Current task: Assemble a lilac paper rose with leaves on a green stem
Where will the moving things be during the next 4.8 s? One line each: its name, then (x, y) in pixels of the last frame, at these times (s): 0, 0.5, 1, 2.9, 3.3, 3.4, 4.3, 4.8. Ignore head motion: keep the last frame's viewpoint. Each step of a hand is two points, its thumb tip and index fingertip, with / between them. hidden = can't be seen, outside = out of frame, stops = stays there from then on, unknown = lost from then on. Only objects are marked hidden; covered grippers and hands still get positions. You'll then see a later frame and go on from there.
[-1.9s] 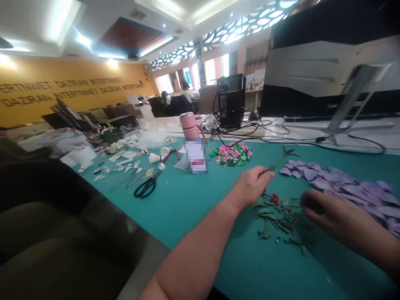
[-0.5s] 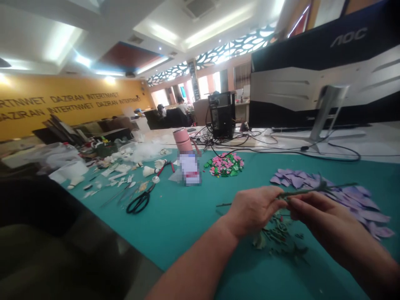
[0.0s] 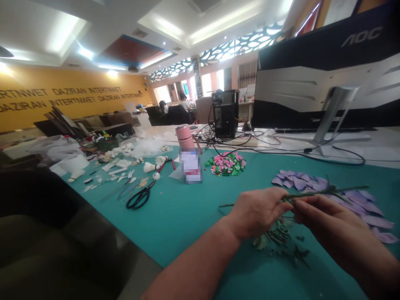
long green flower stem: (291, 197) (292, 198) (291, 199) (291, 201) (291, 202) (283, 197) (296, 192) (296, 195)
left hand: (292, 206)/(289, 202) (294, 206)/(285, 204) (297, 209)/(283, 207) (186, 157)/(184, 159) (184, 151)/(185, 154) (212, 158)/(212, 161) (300, 196)/(287, 194) (301, 198)/(288, 197)
right hand: (293, 203)/(293, 207) (297, 201)/(297, 202) (294, 203)/(297, 205) (294, 202)/(294, 203) (293, 202)/(294, 204) (293, 201)/(294, 204) (314, 190)/(314, 199) (313, 191)/(314, 200)

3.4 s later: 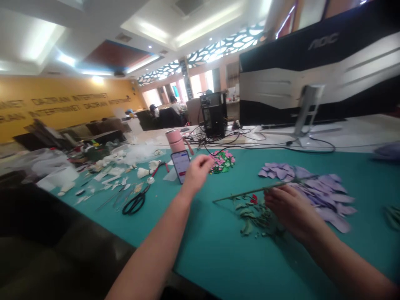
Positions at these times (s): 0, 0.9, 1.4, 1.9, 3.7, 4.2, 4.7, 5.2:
long green flower stem: (267, 188) (276, 182) (276, 185) (280, 184) (247, 178) (243, 179) (246, 181) (251, 186)
left hand: (204, 158)/(205, 160) (279, 185)/(270, 185) (280, 187)/(271, 187) (281, 192)/(276, 187) (262, 177)/(255, 178) (252, 171)/(249, 181) (257, 177)/(254, 185) (260, 183)/(258, 192)
right hand: (275, 190)/(278, 194) (289, 179)/(291, 187) (288, 180)/(291, 187) (282, 185)/(284, 190) unknown

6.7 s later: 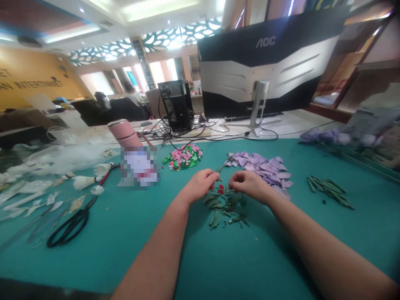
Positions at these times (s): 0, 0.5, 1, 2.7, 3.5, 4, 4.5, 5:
long green flower stem: (212, 178) (212, 178) (216, 179) (218, 196) (222, 200) (219, 201) (221, 196) (218, 196)
small red connector pin: (229, 184) (223, 175) (229, 174) hidden hidden hidden hidden hidden
left hand: (220, 173)/(218, 182) (218, 170)/(219, 178) (225, 168)/(221, 178) (233, 175)/(229, 185) (236, 177)/(231, 189) (234, 174)/(232, 188) (233, 172)/(228, 182) (232, 168)/(227, 179)
right hand: (232, 184)/(231, 187) (227, 178)/(227, 176) (229, 175)/(234, 172) (234, 180)/(238, 177) (240, 177)/(238, 178) unknown

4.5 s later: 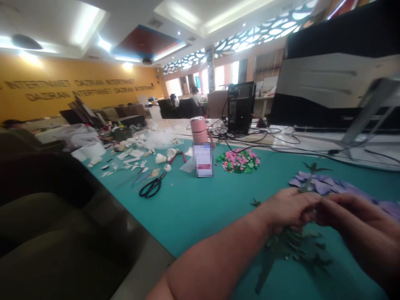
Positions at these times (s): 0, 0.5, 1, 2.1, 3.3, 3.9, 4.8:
long green flower stem: (290, 217) (289, 215) (292, 215) (270, 199) (285, 193) stops
left hand: (320, 195)/(307, 204) (320, 190)/(306, 200) (320, 191)/(313, 204) (294, 173)/(283, 186) (308, 190)/(293, 199) stops
right hand: (314, 200)/(315, 204) (321, 192)/(318, 201) (320, 194)/(321, 202) (302, 227)/(298, 230) (315, 197)/(323, 199) (318, 203)/(313, 191) (315, 200)/(309, 195)

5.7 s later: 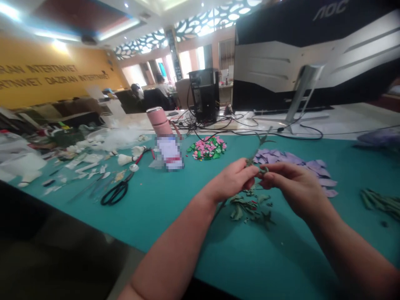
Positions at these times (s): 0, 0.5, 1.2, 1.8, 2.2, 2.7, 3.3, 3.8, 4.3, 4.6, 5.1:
long green flower stem: (238, 179) (245, 177) (230, 172) (227, 171) (227, 171) (233, 165) (245, 167) (241, 169) (236, 168) (230, 164) (213, 166)
green star-shaped sepal piece: (262, 170) (263, 168) (241, 157) (242, 158) (243, 157) (244, 159) (255, 168) (257, 171) (250, 169) hidden hidden
left hand: (261, 169)/(253, 179) (264, 165)/(256, 174) (242, 150)/(244, 161) (241, 154)/(244, 161) (233, 145)/(244, 160) (241, 149)/(244, 163) (256, 173)/(253, 171) (256, 170)/(251, 173) (250, 170)/(243, 172) (243, 162)/(234, 169) (229, 161)/(226, 160)
right hand: (263, 175)/(262, 170) (264, 172)/(261, 166) (265, 170)/(260, 170) (259, 182)/(251, 182) (261, 180)/(254, 179) (260, 174)/(255, 167) (256, 176)/(253, 168) (259, 174)/(254, 165) (261, 173)/(255, 169) (258, 176)/(251, 174) (261, 176)/(253, 175)

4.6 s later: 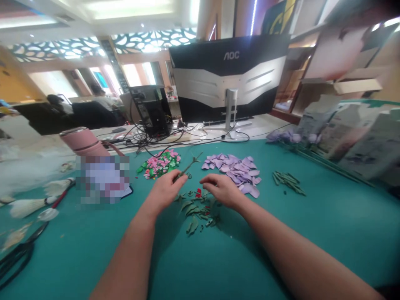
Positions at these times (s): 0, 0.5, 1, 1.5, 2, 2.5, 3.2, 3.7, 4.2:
long green flower stem: (173, 182) (160, 186) (160, 193) (161, 201) (156, 200) stops
left hand: (188, 176)/(182, 184) (178, 177)/(177, 176) (173, 188)/(176, 181) (173, 188)/(172, 183) (85, 181)/(85, 181) (96, 178)/(92, 178) (147, 168)/(149, 163) (206, 173)/(206, 168) (214, 183)/(215, 180)
right hand: (204, 184)/(199, 184) (207, 184)/(201, 184) (206, 190)/(204, 190) (206, 192)/(204, 190) (204, 193)/(203, 192) (205, 192)/(203, 192) (209, 174)/(203, 174) (255, 163)/(249, 161) (246, 167)/(244, 168)

